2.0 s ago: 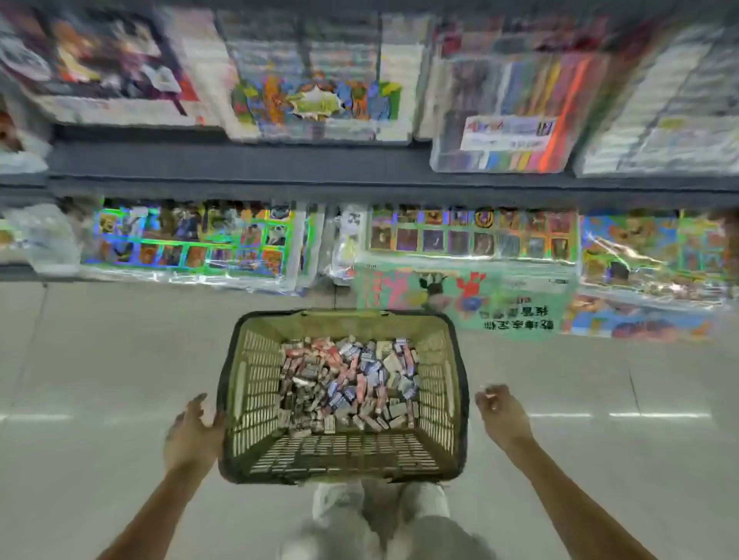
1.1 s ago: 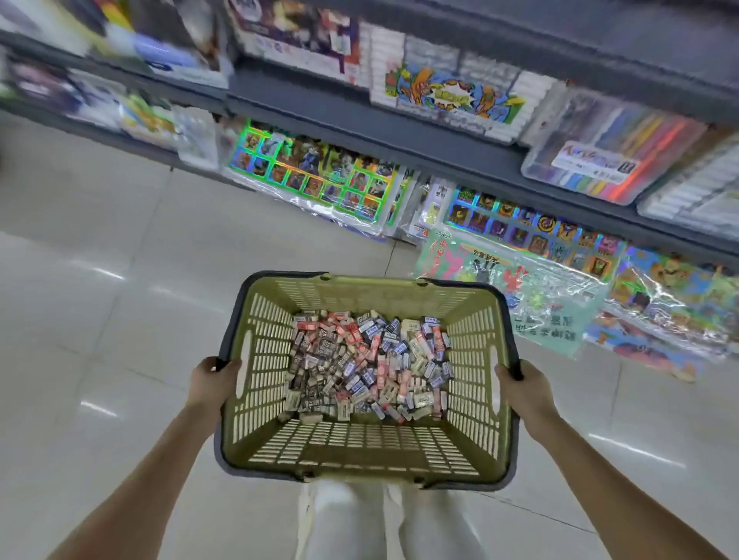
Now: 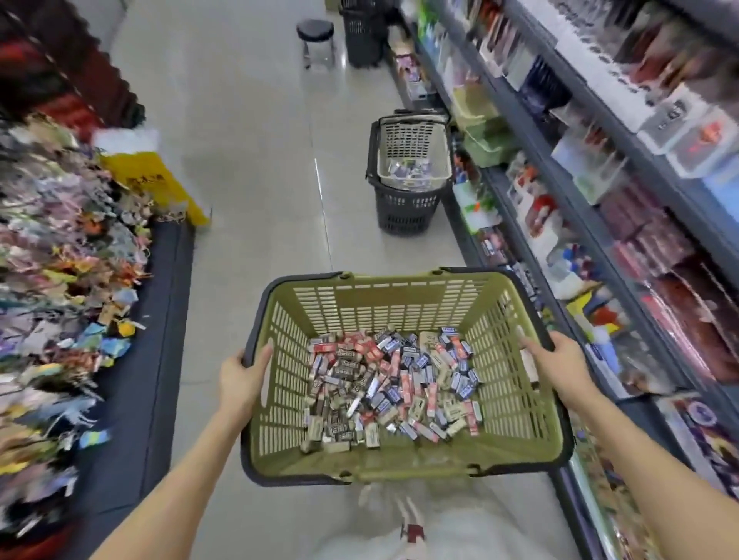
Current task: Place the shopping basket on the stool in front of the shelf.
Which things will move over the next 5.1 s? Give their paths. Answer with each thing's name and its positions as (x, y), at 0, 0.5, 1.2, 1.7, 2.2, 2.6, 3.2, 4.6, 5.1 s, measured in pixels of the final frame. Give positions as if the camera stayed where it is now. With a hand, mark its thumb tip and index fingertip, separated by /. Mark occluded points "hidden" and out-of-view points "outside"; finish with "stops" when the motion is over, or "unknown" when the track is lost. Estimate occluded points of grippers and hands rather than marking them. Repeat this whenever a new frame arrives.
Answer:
olive green shopping basket: (400, 376) (344, 199) (289, 72) (297, 14) outside outside outside outside outside
left hand: (270, 346)/(268, 355) (242, 187)/(240, 197) (218, 45)/(209, 51) outside outside outside outside outside outside
right hand: (520, 335)/(523, 345) (425, 159)/(430, 163) (356, 56)/(357, 59) outside outside outside outside outside outside

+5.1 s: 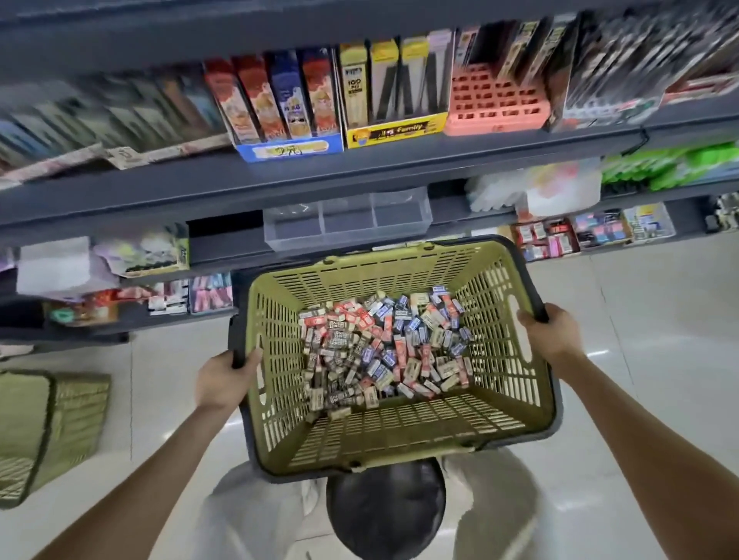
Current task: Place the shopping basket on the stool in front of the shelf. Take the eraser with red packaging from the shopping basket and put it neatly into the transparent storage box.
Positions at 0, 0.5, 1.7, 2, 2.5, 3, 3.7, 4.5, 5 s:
olive green shopping basket: (393, 356) (388, 349) (386, 352) (380, 347) stops
bunch of red-wrapped erasers: hidden hidden hidden hidden hidden (353, 318) (348, 313) (325, 319) (335, 320)
left hand: (258, 347)/(245, 378) (283, 339)/(271, 361) (320, 293)/(300, 270) (320, 289)/(302, 269) (316, 288)/(298, 270) (315, 290)/(297, 270) (340, 297)/(354, 300) (331, 300)/(338, 303) (346, 305)/(344, 306)
right hand: (520, 311)/(524, 321) (486, 317)/(491, 321) (455, 271)/(471, 255) (402, 287)/(414, 269) (354, 333)/(342, 307) (351, 326)/(341, 306) (347, 327)/(337, 302) (362, 337)/(375, 329) (360, 319)/(362, 322)

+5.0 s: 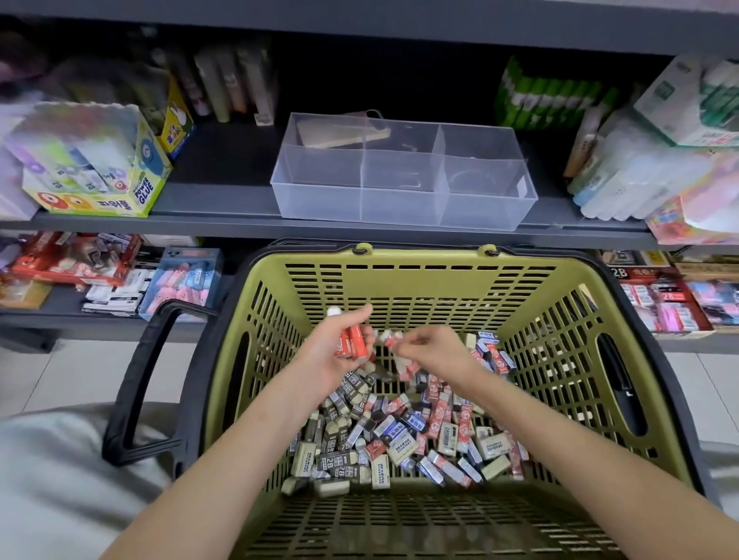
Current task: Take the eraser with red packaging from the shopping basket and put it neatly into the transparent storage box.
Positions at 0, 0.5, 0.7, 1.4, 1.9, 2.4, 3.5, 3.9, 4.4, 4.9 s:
transparent divided storage box: (403, 172) (403, 172) (403, 172) (403, 172) (403, 172) (403, 172) (403, 172) (403, 172) (404, 175) (427, 194)
bunch of red-wrapped erasers: (351, 338) (362, 352) (363, 350) (365, 338) (365, 335) (366, 333) (405, 332) (375, 275) (234, 169) (251, 178)
red-wrapped eraser: hidden hidden hidden hidden hidden hidden hidden hidden (444, 234) (468, 195)
red-wrapped eraser: hidden hidden hidden hidden hidden hidden hidden hidden (254, 157) (271, 164)
left hand: (377, 310)/(370, 320) (396, 346)/(389, 334) (397, 340)/(390, 333) (398, 325)/(389, 319) (400, 322)/(392, 315) (399, 321)/(391, 314) (422, 318)/(421, 311) (401, 276)/(401, 258) (268, 175)/(238, 155) (279, 175)/(261, 158)
right hand: (391, 351)/(393, 357) (441, 386)/(464, 401) (428, 412)/(469, 423) (403, 399)/(434, 405) (402, 399)/(426, 406) (402, 405)/(422, 393) (403, 318)/(410, 319) (368, 226)/(391, 184) (427, 190)/(433, 203) (450, 151)/(472, 177)

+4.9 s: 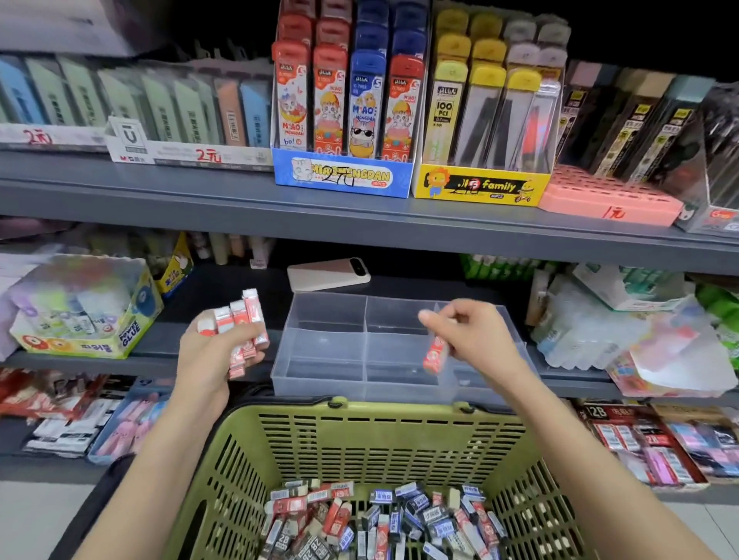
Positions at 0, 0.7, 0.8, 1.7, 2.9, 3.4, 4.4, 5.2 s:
transparent divided storage box: (398, 349) (421, 358) stops
bunch of red-wrapped erasers: (234, 330) (252, 329) (252, 328) (297, 326) (255, 373) (318, 333) (316, 349) (315, 348)
red-wrapped eraser: (435, 353) (383, 338) (376, 337) hidden (384, 341) stops
red-wrapped eraser: (255, 318) (271, 311) (271, 312) (322, 315) (396, 348) (395, 346) stops
red-wrapped eraser: hidden hidden hidden (306, 311) (272, 366) (338, 326) (408, 345) (403, 342)
left hand: (262, 328)/(247, 311) (281, 325)/(262, 305) (280, 326)/(261, 307) (329, 337)/(316, 308) (289, 362)/(276, 351) (355, 316)/(346, 312) (327, 312)/(337, 320) (303, 304)/(342, 322)
right hand: (418, 312)/(439, 336) (367, 328)/(369, 332) (369, 316)/(374, 323) (333, 315)/(327, 315) (400, 341)/(419, 354) (367, 309)/(359, 325) (410, 340)/(427, 345) (299, 350)/(314, 320)

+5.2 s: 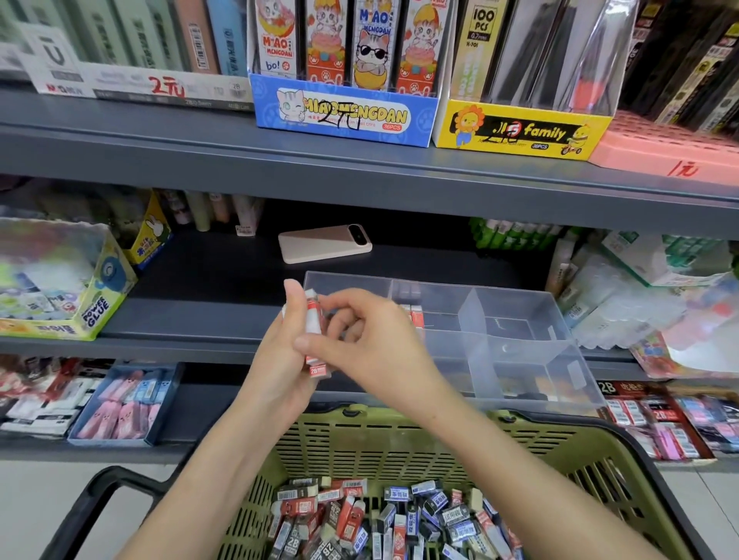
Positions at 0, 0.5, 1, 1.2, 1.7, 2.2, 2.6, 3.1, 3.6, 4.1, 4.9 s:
bunch of red-wrapped erasers: (313, 333) (317, 345) (321, 345) (323, 341) (318, 333) (309, 335) (306, 329) (307, 327) (238, 312) (240, 310) (247, 315)
red-wrapped eraser: (314, 333) (424, 290) (430, 323) stops
red-wrapped eraser: hidden (323, 350) (331, 356) (335, 349) (347, 340) (441, 319) stops
red-wrapped eraser: hidden hidden hidden hidden hidden (322, 338) (322, 330) (332, 326) (319, 319) (309, 322) (309, 322)
red-wrapped eraser: hidden hidden hidden hidden hidden hidden hidden hidden hidden (248, 301) (326, 323)
left hand: (297, 282)/(343, 300) (332, 299)/(344, 307) (343, 307)/(344, 312) (331, 298)/(340, 301) (325, 292)/(337, 301) (311, 287)/(329, 295) (317, 295)/(326, 288) (319, 290)/(340, 281) (219, 268)/(255, 268) (219, 268)/(260, 259) (214, 277)/(260, 283)
right hand: (293, 337)/(311, 300) (416, 302)/(415, 305) (428, 326)/(442, 324) (429, 313)/(444, 323) (343, 346)/(347, 351) (444, 305)/(463, 299) (437, 290)/(444, 297) (322, 330)/(329, 332) (308, 316)/(334, 313) (269, 280)/(275, 297) (319, 318)/(344, 314)

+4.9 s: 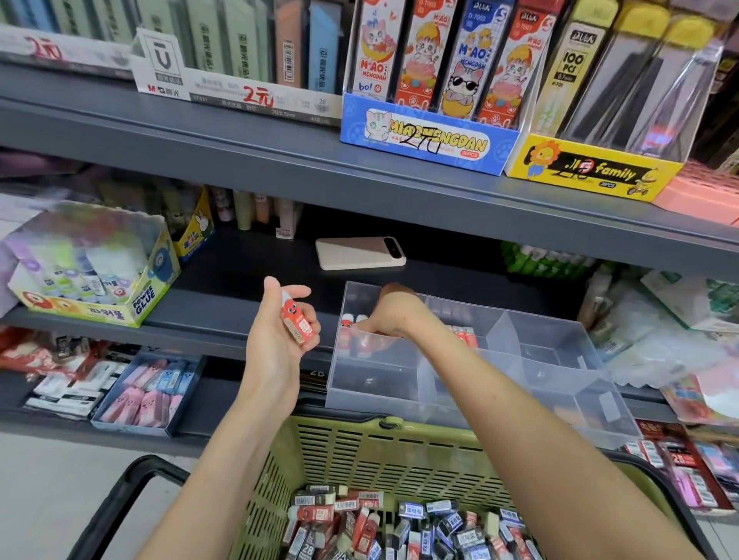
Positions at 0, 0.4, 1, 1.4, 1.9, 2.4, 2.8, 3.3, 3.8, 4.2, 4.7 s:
bunch of red-wrapped erasers: (296, 319) (316, 315) (388, 329) (372, 334) stops
bunch of red-wrapped erasers: hidden hidden hidden hidden (368, 549) (362, 534) (360, 525) (378, 504) (344, 510) (392, 558) outside
left hand: (270, 278)/(310, 289) (302, 279)/(329, 283) (332, 302)/(340, 289) (343, 312)/(348, 297) (316, 338)/(319, 327) (305, 395)/(315, 395) (329, 408)/(334, 410) (425, 498)/(415, 456) (368, 455)/(367, 471) (440, 537)/(417, 522) outside
right hand: (354, 327)/(380, 325) (337, 291)/(339, 297) (385, 313)/(395, 321) (373, 321)/(388, 328) (390, 532)/(383, 508) (370, 544)/(352, 508) (372, 548)/(354, 506) (366, 515)/(368, 504) outside outside outside

